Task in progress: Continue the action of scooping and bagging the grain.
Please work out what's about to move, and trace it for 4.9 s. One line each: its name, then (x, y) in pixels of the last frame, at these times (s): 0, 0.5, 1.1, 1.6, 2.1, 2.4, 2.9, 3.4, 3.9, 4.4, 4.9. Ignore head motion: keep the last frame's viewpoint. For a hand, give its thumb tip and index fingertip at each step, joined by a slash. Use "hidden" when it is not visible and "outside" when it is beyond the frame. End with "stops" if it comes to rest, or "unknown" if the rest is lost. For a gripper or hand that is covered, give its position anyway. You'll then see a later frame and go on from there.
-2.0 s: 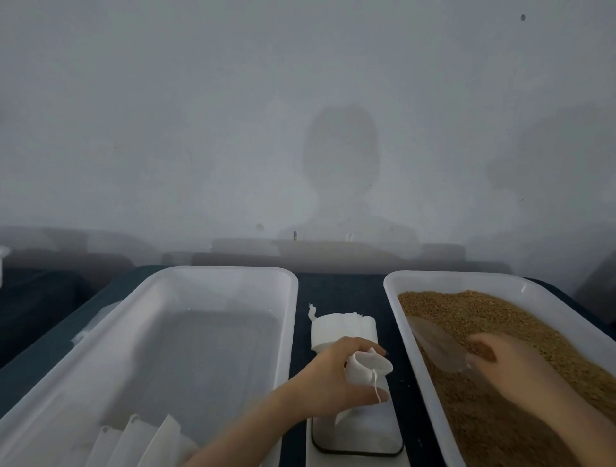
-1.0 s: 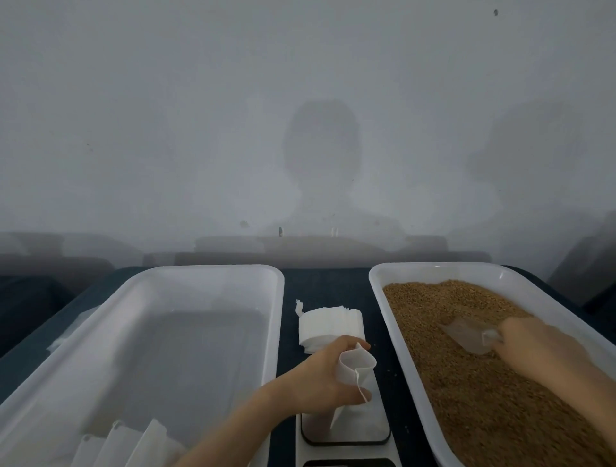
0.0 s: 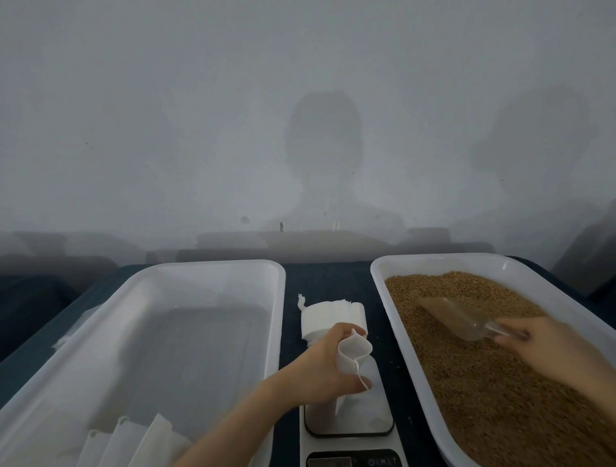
clear plastic scoop: (462, 322) (459, 327) (423, 321) (405, 330) (395, 337) (396, 337) (386, 331) (372, 326) (443, 296) (454, 334) (443, 329)
left hand: (372, 381)/(365, 330) (373, 382)/(365, 327) (375, 373)/(356, 327) (376, 371)/(357, 328) (378, 373)/(361, 338) (381, 374)/(363, 341) (378, 370)/(361, 338) (374, 364)/(354, 331) stops
right hand: (494, 344)/(484, 328) (495, 350)/(483, 330) (472, 330)/(450, 307) (445, 319)/(428, 305) (427, 307)/(403, 296) (426, 301)/(403, 297) (415, 288)/(410, 297) (416, 296)/(408, 301) (498, 292)/(474, 267) (489, 337)/(464, 329) (475, 340)/(462, 329)

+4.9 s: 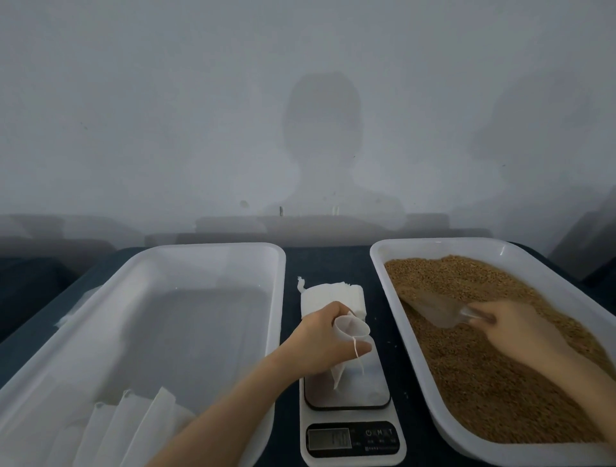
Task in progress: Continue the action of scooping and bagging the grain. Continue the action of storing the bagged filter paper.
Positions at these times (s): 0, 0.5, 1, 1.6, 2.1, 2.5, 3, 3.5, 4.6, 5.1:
clear plastic scoop: (441, 310) (459, 318) (457, 300) (400, 306) (390, 306) (391, 306) (389, 302) (386, 301) (445, 309) (445, 309)
left hand: (370, 341)/(355, 316) (370, 342)/(355, 315) (370, 342)/(357, 314) (372, 343)/(359, 315) (373, 342)/(358, 315) (372, 341)/(356, 315) (372, 343)/(356, 313) (369, 341)/(355, 314) (367, 335)/(358, 315) (347, 335)/(335, 291)
right hand: (471, 319)/(459, 309) (494, 337)/(482, 316) (509, 314)/(489, 286) (434, 279)/(411, 266) (417, 268)/(392, 255) (422, 273)/(397, 261) (431, 279)/(401, 274) (449, 293)/(415, 279) (369, 333)/(352, 326) (344, 333)/(357, 335)

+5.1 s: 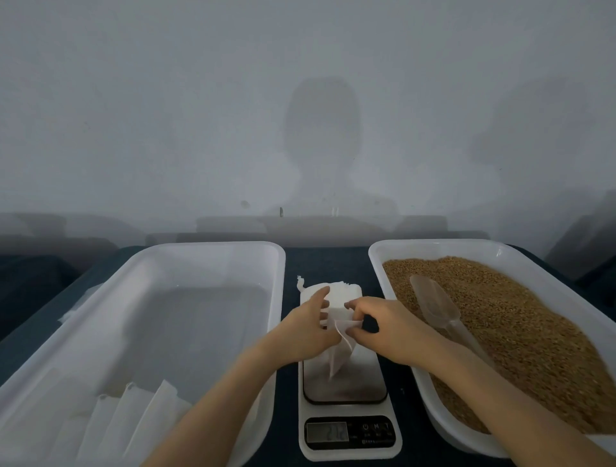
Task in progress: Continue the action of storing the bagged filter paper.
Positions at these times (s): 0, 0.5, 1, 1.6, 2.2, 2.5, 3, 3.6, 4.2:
white drawstring filter paper bag: (341, 342) (337, 334) (339, 322) (341, 335) (342, 336) (341, 337) (342, 336) (347, 343) (203, 354)
left hand: (345, 332)/(333, 289) (322, 313)/(327, 332) (312, 303)/(324, 305) (333, 333)/(334, 318) (334, 331)/(334, 322) (334, 331)/(335, 319) (334, 332)/(335, 319) (358, 336)/(353, 325) (206, 333)/(210, 338)
right hand: (342, 330)/(354, 331) (353, 325)/(344, 317) (360, 305)/(351, 288) (357, 319)/(347, 304) (358, 317)/(348, 307) (359, 318)/(349, 307) (359, 317)/(350, 308) (351, 324)/(347, 319) (371, 297)/(360, 293)

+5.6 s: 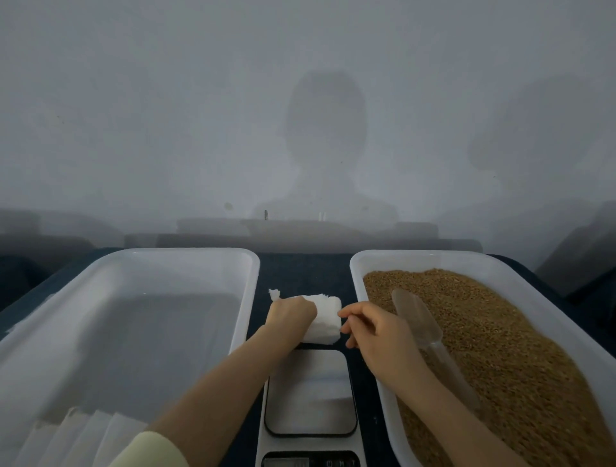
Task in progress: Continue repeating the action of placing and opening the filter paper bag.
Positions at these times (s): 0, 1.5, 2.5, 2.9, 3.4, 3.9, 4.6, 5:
white drawstring filter paper bag: hidden (304, 332) (312, 365) (310, 364) (301, 336) (305, 324) (309, 324) (310, 359)
left hand: (294, 327)/(297, 319) (275, 311)/(283, 318) (313, 344)/(309, 353) (311, 337)/(306, 345) (305, 337)/(299, 343) (305, 335)/(294, 304) (311, 345)/(288, 294) (336, 385)/(329, 327)
right hand: (349, 317)/(337, 319) (322, 338)/(313, 328) (296, 365)/(311, 370) (303, 352)/(301, 360) (318, 340)/(310, 343) (313, 337)/(312, 339) (318, 330)/(341, 356) (321, 349)/(325, 369)

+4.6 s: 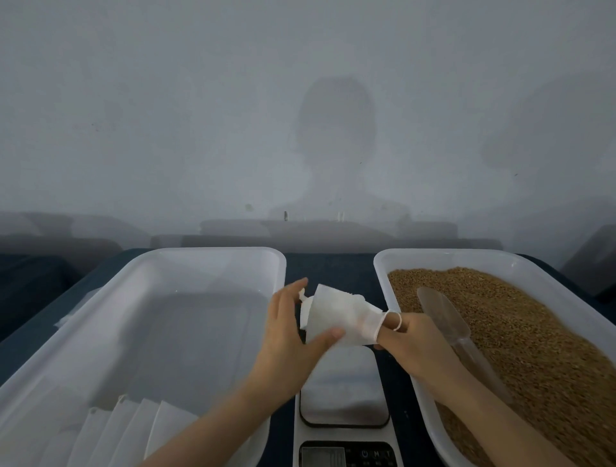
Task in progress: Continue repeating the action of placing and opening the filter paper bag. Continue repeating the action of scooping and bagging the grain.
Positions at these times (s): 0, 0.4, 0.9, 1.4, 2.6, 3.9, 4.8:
clear plastic scoop: (448, 322) (448, 322) (448, 322) (448, 322) (483, 325) (443, 314) (397, 355)
white drawstring filter paper bag: (344, 317) (345, 350) (344, 348) (340, 343) (343, 357) (346, 359) (340, 362)
left hand: (347, 337)/(322, 288) (372, 376)/(362, 321) (363, 365)/(354, 322) (361, 359)/(352, 324) (362, 377)/(355, 331) (364, 384)/(357, 330) (364, 387)/(354, 334)
right hand: (354, 322)/(374, 349) (355, 341)/(361, 360) (347, 329)/(343, 356) (339, 355)/(337, 353) (495, 330)/(511, 345) (470, 329)/(464, 320) (429, 343)/(412, 325)

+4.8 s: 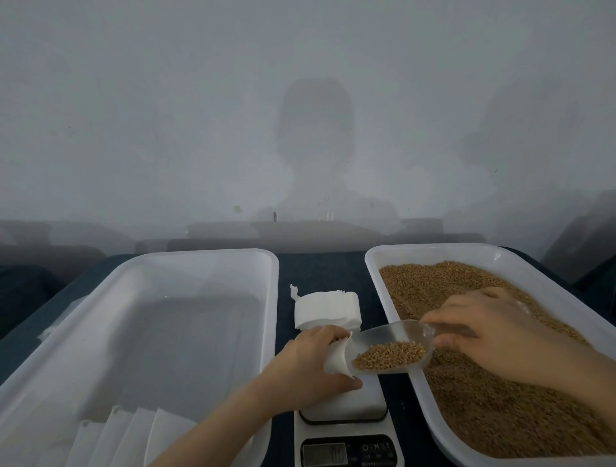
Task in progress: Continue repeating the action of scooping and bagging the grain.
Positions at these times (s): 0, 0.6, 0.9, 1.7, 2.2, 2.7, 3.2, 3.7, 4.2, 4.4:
clear plastic scoop: (395, 349) (394, 343) (397, 336) (374, 320) (442, 295) (463, 346) (447, 345) (454, 339) (459, 337) (458, 323)
left hand: (362, 382)/(350, 331) (372, 381)/(357, 342) (380, 375)/(364, 337) (375, 359)/(353, 329) (361, 356)/(349, 331) stops
right hand: (424, 336)/(407, 319) (413, 323)/(407, 312) (409, 314)/(406, 307) (411, 279)/(390, 288) (483, 301)/(472, 276) (480, 332)/(470, 320) (468, 334)/(455, 322) (481, 339)/(471, 324) (490, 342)/(482, 328) (493, 332)/(481, 310)

